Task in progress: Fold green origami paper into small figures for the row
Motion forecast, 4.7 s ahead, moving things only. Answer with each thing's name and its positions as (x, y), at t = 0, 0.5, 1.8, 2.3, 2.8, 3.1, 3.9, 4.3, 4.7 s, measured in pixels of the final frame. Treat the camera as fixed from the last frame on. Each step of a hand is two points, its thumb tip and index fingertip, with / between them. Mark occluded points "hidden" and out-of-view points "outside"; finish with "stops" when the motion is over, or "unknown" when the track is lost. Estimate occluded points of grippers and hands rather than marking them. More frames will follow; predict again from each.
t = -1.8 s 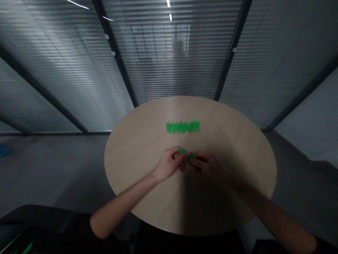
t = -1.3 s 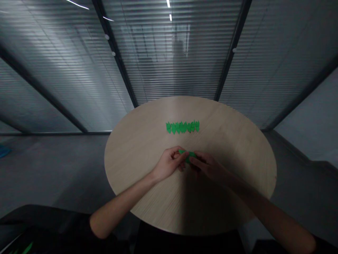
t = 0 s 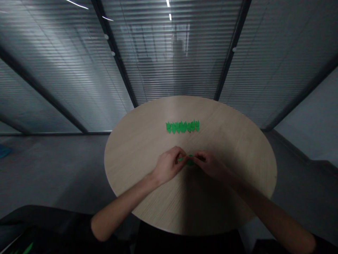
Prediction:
left hand: (188, 157)/(185, 160) (188, 173)/(194, 167) (181, 186)/(187, 167) (185, 180)/(186, 167) (187, 167)/(189, 167) stops
right hand: (189, 157)/(195, 165) (194, 159)/(194, 157) (201, 178)/(191, 163) (200, 173)/(189, 165) (194, 168)/(191, 168) stops

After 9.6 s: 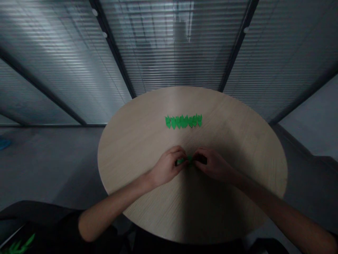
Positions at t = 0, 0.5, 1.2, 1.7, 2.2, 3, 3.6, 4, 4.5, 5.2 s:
left hand: (188, 162)/(188, 163) (188, 162)/(188, 163) (186, 161)/(187, 162) (187, 160)/(189, 155) (188, 163)/(189, 158) (187, 163)/(189, 159) (187, 164)/(189, 161) (187, 167)/(187, 164) stops
right hand: (196, 162)/(193, 163) (196, 162)/(194, 163) (194, 161)/(194, 160) (195, 162)/(191, 157) (195, 163)/(190, 156) (195, 164)/(191, 157) (195, 163)/(192, 163) (195, 165)/(194, 167) (195, 163)/(196, 165) (195, 164)/(198, 165)

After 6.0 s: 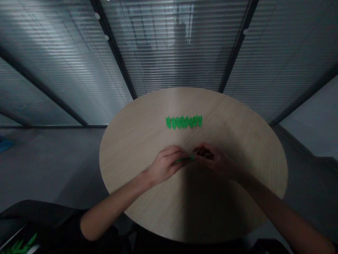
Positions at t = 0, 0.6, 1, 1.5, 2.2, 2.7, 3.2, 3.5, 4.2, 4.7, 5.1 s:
left hand: (187, 162)/(191, 159) (190, 160)/(188, 161) (191, 160)/(190, 161) (189, 160)/(188, 161) (188, 159)/(190, 158) (188, 156)/(188, 160) (186, 160)/(189, 155) (186, 166)/(191, 163) (187, 168)/(190, 164) (187, 169)/(190, 166) (188, 171)/(190, 168)
right hand: (195, 158)/(194, 155) (195, 160)/(193, 161) (196, 158)/(195, 162) (194, 160)/(194, 161) (194, 156)/(194, 159) (195, 156)/(197, 160) (194, 158)/(194, 161) (195, 159)/(193, 158) (198, 165)/(190, 165) (198, 166)/(190, 164) (198, 165)/(193, 164)

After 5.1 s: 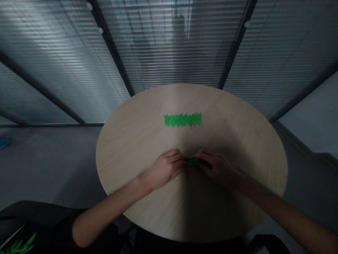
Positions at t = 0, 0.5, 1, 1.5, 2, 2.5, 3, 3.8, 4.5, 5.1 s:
left hand: (187, 170)/(190, 166) (188, 166)/(189, 166) (187, 165)/(189, 166) (187, 164)/(189, 164) (187, 163)/(188, 163) (186, 163)/(187, 163) (187, 162)/(187, 162) (186, 163)/(187, 163) stops

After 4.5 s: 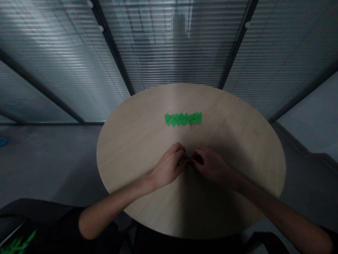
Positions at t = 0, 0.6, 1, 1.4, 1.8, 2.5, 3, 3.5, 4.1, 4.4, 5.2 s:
left hand: (186, 161)/(187, 162) (184, 161)/(187, 160) (185, 171)/(189, 168) (184, 170)/(189, 166) (186, 165)/(189, 164) (187, 163)/(188, 163) (187, 162)/(188, 163) (186, 163)/(187, 164) (185, 163)/(186, 162) (185, 163)/(187, 162) (184, 170)/(189, 168)
right hand: (193, 160)/(195, 162) (193, 160)/(195, 158) (196, 156)/(194, 157) (193, 159)/(193, 158) (195, 162)/(192, 161) (194, 162)/(194, 165) (193, 162)/(193, 165) (193, 161)/(195, 164) (192, 160)/(195, 163) (193, 160)/(196, 160) (198, 157)/(201, 158)

